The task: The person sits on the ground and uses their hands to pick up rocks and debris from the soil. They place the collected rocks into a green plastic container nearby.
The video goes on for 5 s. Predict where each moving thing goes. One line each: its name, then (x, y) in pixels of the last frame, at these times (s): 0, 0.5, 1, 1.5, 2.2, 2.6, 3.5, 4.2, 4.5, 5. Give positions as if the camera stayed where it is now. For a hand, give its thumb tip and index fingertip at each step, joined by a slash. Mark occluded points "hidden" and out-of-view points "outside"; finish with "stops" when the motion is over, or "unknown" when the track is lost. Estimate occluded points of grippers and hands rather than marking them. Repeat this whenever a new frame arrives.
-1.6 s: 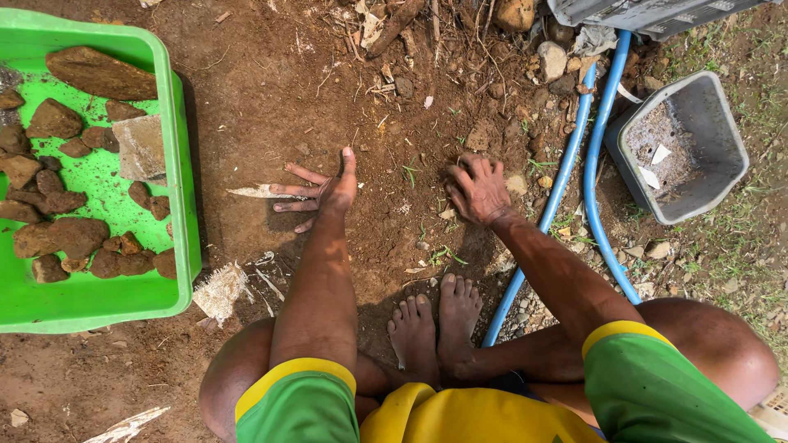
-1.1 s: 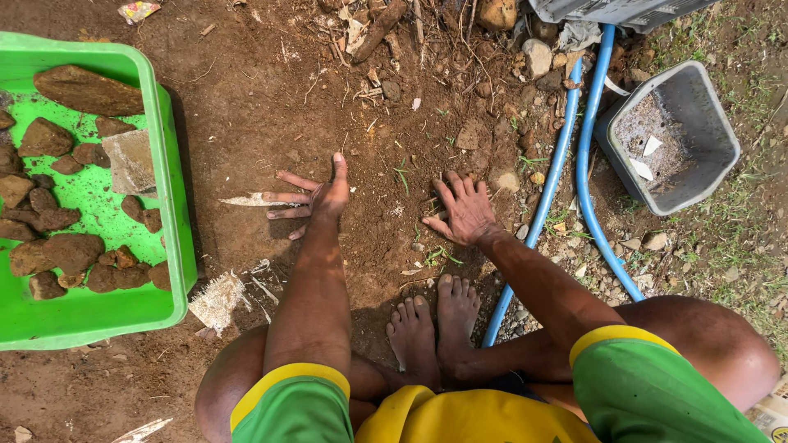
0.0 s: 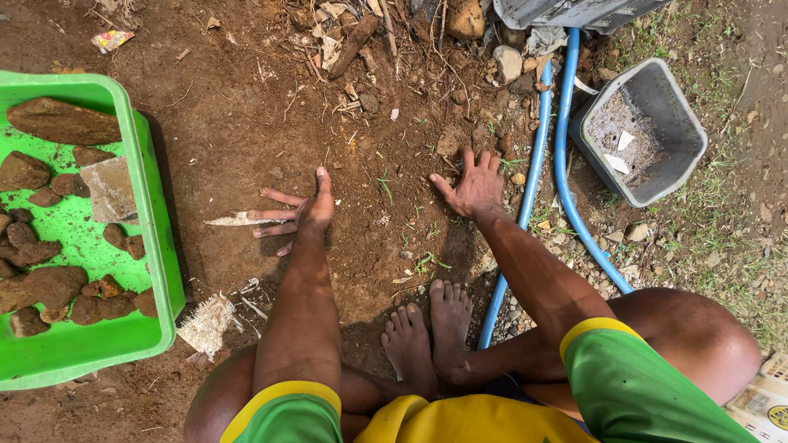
green plastic container: (76, 228) (76, 228) (76, 228) (76, 228) (76, 228) (76, 228) (76, 228) (76, 228) (76, 228) outside
right hand: (431, 179)/(463, 156) (429, 175)/(443, 176) (461, 161)/(454, 164) outside (494, 181)/(496, 176) (475, 128)/(487, 120) (215, 176)/(216, 175) (389, 260)/(374, 246) (191, 233)/(203, 204) (69, 196)/(117, 164)

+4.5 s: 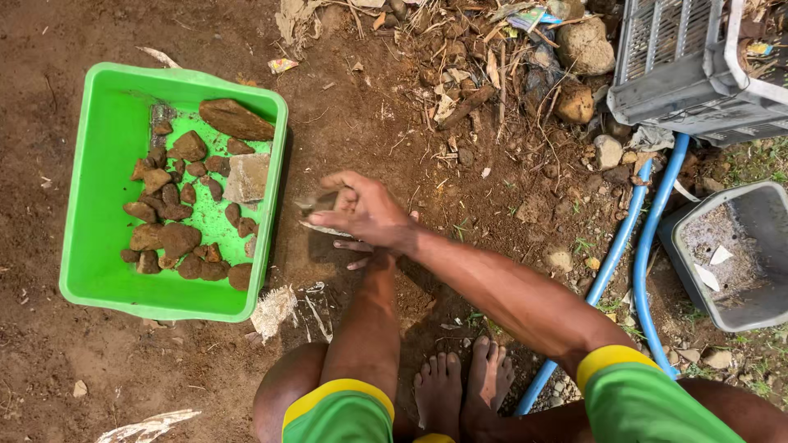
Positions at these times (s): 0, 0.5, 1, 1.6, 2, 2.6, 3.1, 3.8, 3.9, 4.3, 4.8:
green plastic container: (175, 193) (168, 130) (236, 121) (401, 152) (566, 253) (604, 440) (634, 425) (655, 365) stops
gray slotted crate: (704, 68) (704, 68) (704, 68) (704, 68) (704, 68) (704, 68) (704, 68) (704, 68) (704, 68) (704, 68) outside
left hand: (411, 215)/(357, 216) (394, 223)/(348, 203) (408, 220)/(372, 203) (468, 271)/(448, 215) (486, 395)/(523, 365) (511, 403)/(566, 386) (517, 339)/(544, 299) (486, 254)/(479, 197) (486, 263)/(473, 201) (493, 216)/(465, 198) (703, 76)/(648, 87)
right hand: (324, 220)/(335, 197) (245, 155)/(280, 139) (318, 130)/(332, 132) (456, 170)/(462, 185) (645, 310)/(639, 305) outside outside/(595, 430) (581, 268)/(612, 280) (580, 260)/(617, 274) (563, 261)/(600, 274) (551, 253)/(584, 264)

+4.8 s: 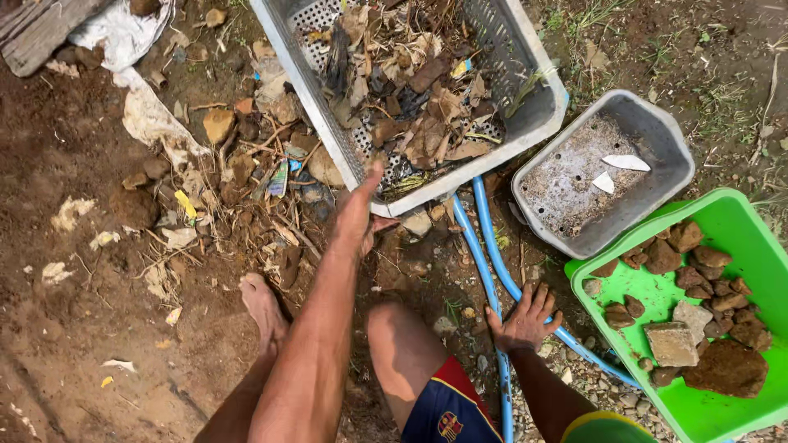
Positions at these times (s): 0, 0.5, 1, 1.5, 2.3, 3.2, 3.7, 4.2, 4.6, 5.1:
gray slotted crate: (412, 92) outside outside outside stops
pale angular rock: (417, 223) (417, 223) (417, 223) (434, 232) (570, 271) hidden hidden (756, 255) stops
large tan rock: (326, 166) (326, 166) (326, 166) (360, 201) (362, 201) (556, 278) (707, 298) stops
orange-brown rounded rock: (359, 227) (359, 227) (359, 227) (359, 227) (359, 227) (405, 237) (386, 234) (355, 214) (306, 188) (341, 202)
rough brown rock: hidden (378, 155) (378, 155) (378, 155) (378, 155) (378, 155) (378, 155) (378, 155) (377, 134) (447, 172)
left hand: (374, 170)/(375, 178) (285, 39)/(294, 39) (350, 43)/(352, 37) (360, 216)/(360, 187) (352, 234)/(356, 186) (404, 253)/(408, 219) (378, 254)/(387, 216) (352, 216)/(354, 189) (314, 159)/(310, 162) (352, 173)/(356, 170)
right hand: (487, 307)/(530, 283) (491, 304)/(532, 273) (516, 318)/(558, 290) (437, 243)/(447, 216) (557, 262)/(579, 273) (554, 302)/(567, 279) (606, 248)/(616, 245) (459, 222)/(463, 201) (376, 149)/(402, 117) (422, 192)/(455, 184)

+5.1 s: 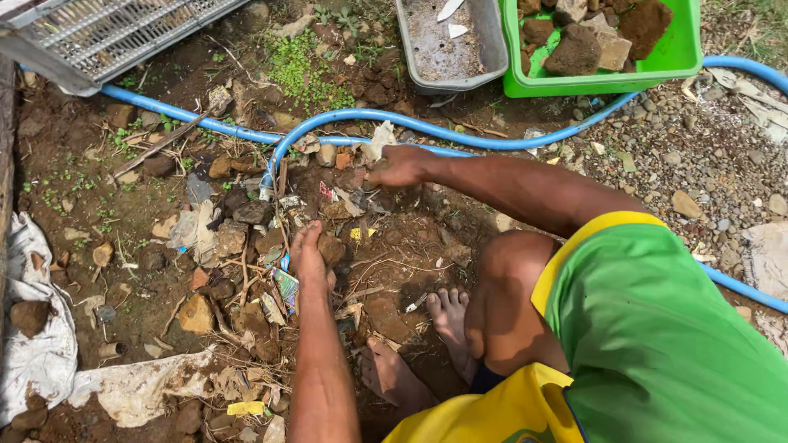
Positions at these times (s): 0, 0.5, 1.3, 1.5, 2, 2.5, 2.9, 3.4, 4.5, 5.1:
orange-brown rounded rock: (330, 250) (406, 222) hidden hidden hidden hidden hidden hidden hidden hidden
rough brown rock: (373, 170) (532, 39) stops
flat reddish-brown rock: (388, 320) (388, 320) (388, 320) (388, 320) (385, 325) (370, 254) (362, 224) (564, 74) hidden hidden
small brown rock: (330, 216) (330, 216) (330, 216) (330, 216) (337, 201) (377, 231) (410, 256) (537, 110) hidden hidden
brown wedge-shaped stone: hidden hidden (258, 247) (258, 247) (258, 247) (258, 247) (258, 247) (258, 247) (258, 247) (290, 258)
left hand: (316, 223)/(316, 223) (394, 203)/(394, 207) (303, 251)/(298, 245) (292, 268)/(294, 261) (365, 315)/(365, 307) (347, 261)/(346, 257) (347, 236)/(349, 233) (371, 240)/(364, 231) (248, 289)/(233, 283) (274, 269)/(250, 263)
right hand: (371, 177)/(385, 156) (498, 115)/(497, 108) (531, 18)/(527, 13) (367, 168)/(358, 160) (342, 198)/(338, 195) (387, 255)/(383, 238) (385, 212)/(382, 223) (580, 67)/(563, 64) (357, 160)/(356, 154) (267, 251)/(242, 228)

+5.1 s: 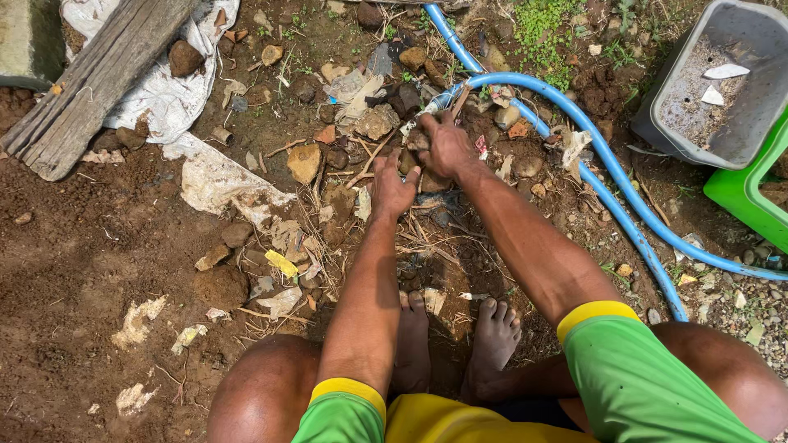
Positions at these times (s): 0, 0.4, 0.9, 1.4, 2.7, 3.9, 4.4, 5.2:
brown wedge-shaped stone: (431, 176) (477, 215) (506, 238) (734, 197) outside stops
dark gray-brown stone: (415, 138) (425, 158) (512, 200) outside hidden hidden hidden hidden
left hand: (413, 175)/(396, 154) (412, 157)/(415, 149) (504, 214)/(517, 200) (502, 200)/(500, 185) (405, 158)/(417, 163) (497, 224)/(498, 195) (490, 198)/(472, 178) (495, 199)/(478, 175)
right hand: (423, 156)/(420, 121) (487, 175)/(471, 177) (531, 203)/(501, 192) outside (545, 213)/(544, 181) (523, 146)/(508, 109) (532, 140)/(529, 131) (512, 171)/(525, 141)

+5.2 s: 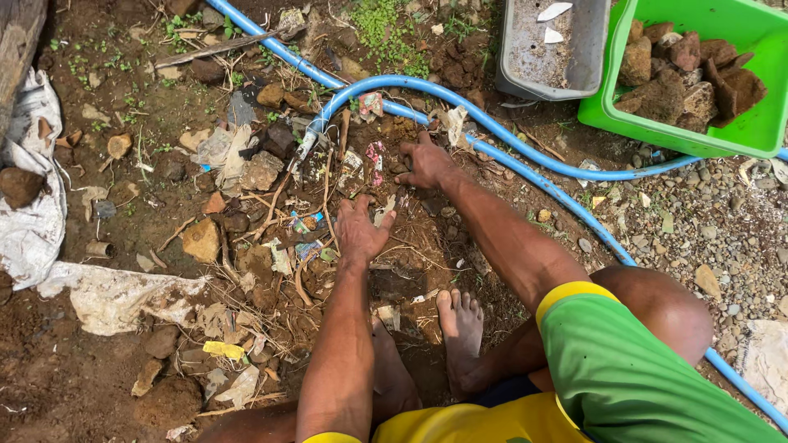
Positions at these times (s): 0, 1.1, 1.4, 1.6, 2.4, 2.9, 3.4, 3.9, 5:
left hand: (393, 216)/(369, 199) (375, 210)/(367, 196) (367, 206)/(357, 201) (370, 208)/(356, 201) (385, 230)/(389, 210) (410, 229)/(382, 198) (425, 232)/(416, 196) (430, 252)/(433, 228) (437, 232)/(434, 215)
right hand: (399, 183)/(401, 149) (442, 174)/(421, 154) (447, 187)/(443, 180) (425, 204)/(433, 181) (447, 236)/(446, 214) (449, 237)/(454, 225) (472, 241)/(473, 218) (471, 248)/(460, 232) (478, 247)/(464, 228)

